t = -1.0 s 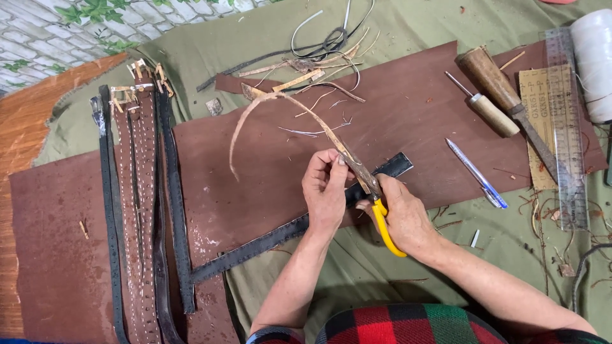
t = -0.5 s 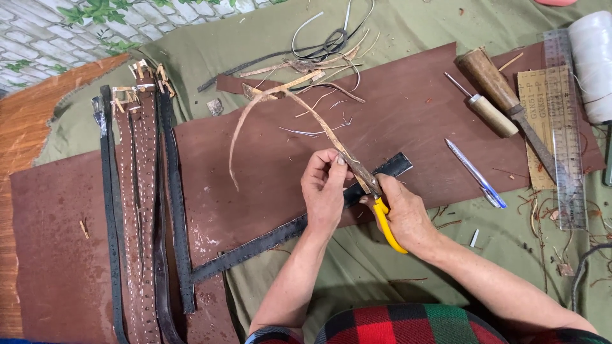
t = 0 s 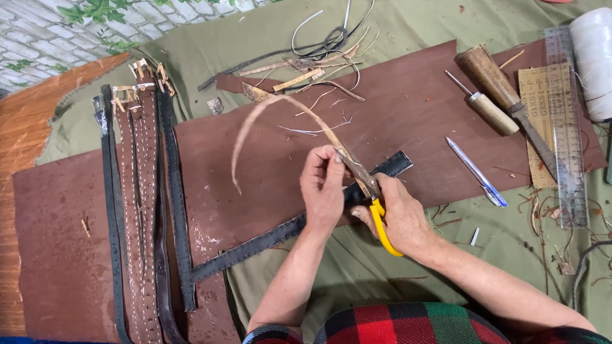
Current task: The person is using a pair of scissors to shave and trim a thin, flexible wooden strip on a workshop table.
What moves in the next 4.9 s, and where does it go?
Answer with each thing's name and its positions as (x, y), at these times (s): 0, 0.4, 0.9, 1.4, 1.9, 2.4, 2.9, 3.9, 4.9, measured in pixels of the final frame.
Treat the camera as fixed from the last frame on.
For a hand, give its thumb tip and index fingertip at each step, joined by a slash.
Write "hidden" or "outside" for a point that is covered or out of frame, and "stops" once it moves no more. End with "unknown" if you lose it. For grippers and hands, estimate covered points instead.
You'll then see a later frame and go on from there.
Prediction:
long thin flexible wooden strip: (292, 100) (302, 97) (304, 95) (304, 100) (311, 97) (306, 111) (304, 112) (305, 117) (305, 110)
right hand: (357, 207)/(372, 182) (364, 202)/(373, 182) (370, 198)/(372, 182) (358, 209)/(370, 182) (366, 199)/(373, 181) (357, 208)/(372, 182) (363, 201)/(370, 184) (357, 208)/(371, 182) (357, 209)/(369, 185)

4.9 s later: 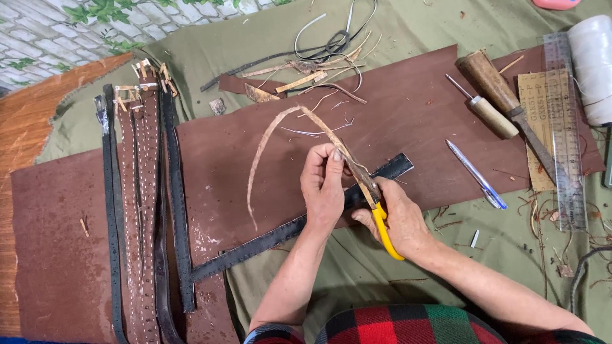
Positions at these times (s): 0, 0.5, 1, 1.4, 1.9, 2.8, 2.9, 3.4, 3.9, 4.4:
long thin flexible wooden strip: (308, 113) (308, 119) (308, 120) (309, 116) (301, 126) (302, 127) (302, 127) (303, 127) (301, 130) (299, 133)
left hand: (338, 151)/(343, 158) (341, 156)/(346, 162) (342, 155)/(347, 163) (338, 150)/(343, 158) (332, 155)/(338, 161) (332, 156)/(339, 163) (333, 157)/(339, 162) (332, 156)/(337, 163) (328, 161)/(336, 165) (328, 161)/(333, 166)

